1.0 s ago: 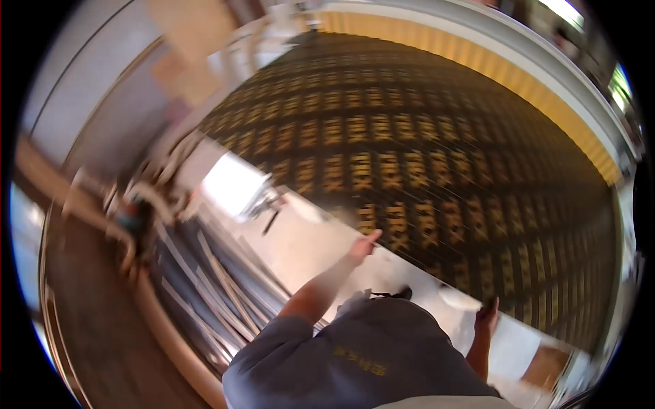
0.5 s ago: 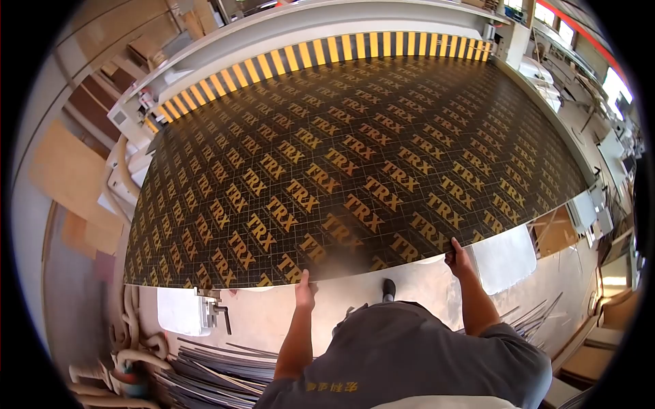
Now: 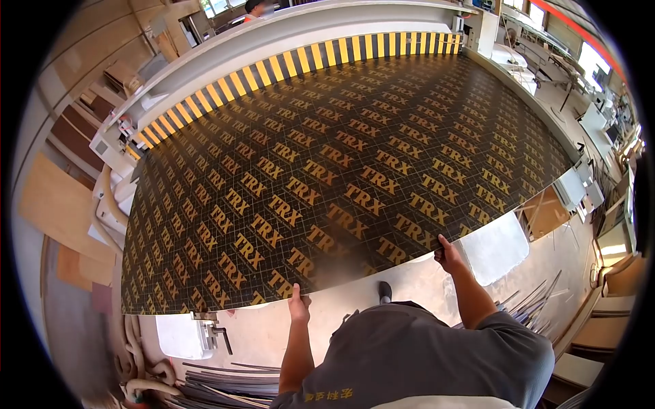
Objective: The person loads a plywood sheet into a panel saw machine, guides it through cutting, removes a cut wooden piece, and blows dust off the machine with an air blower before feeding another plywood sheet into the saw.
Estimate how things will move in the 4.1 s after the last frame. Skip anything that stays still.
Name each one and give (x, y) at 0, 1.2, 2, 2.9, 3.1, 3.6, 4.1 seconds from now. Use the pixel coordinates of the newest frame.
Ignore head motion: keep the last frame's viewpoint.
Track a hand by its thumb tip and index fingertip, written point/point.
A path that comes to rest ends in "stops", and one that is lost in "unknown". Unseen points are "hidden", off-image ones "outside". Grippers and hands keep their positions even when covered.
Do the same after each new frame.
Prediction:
black plywood sheet with gold TRX print: (322, 161) (358, 155) (392, 152) (388, 147) (389, 146) (385, 143) (382, 144)

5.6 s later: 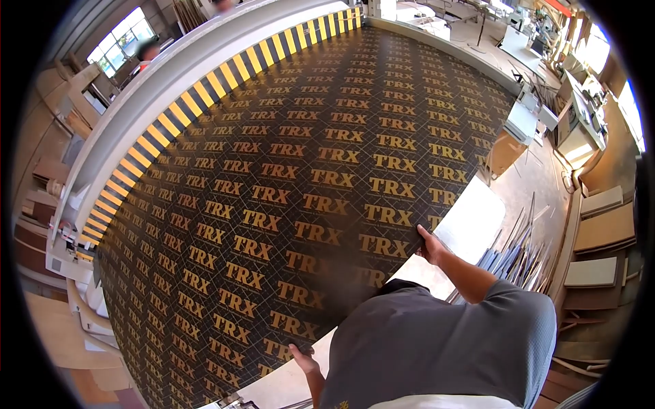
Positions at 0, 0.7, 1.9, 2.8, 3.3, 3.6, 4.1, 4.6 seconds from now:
black plywood sheet with gold TRX print: (305, 174) (305, 178) (299, 186) (280, 164) (315, 155) (335, 148) (368, 175) (377, 205)
left hand: (288, 345)/(297, 339) (289, 345)/(297, 340) (293, 344)/(300, 337) (284, 328)/(269, 323) (304, 322)/(288, 316) (348, 293)/(332, 283) (364, 303)/(348, 285) (363, 301)/(348, 286)
right hand: (419, 224)/(411, 233) (419, 226)/(411, 232) (416, 227)/(413, 232) (402, 223)/(401, 208) (406, 223)/(406, 211) (407, 223)/(408, 210) (428, 231)/(430, 212) (527, 291)/(534, 276)

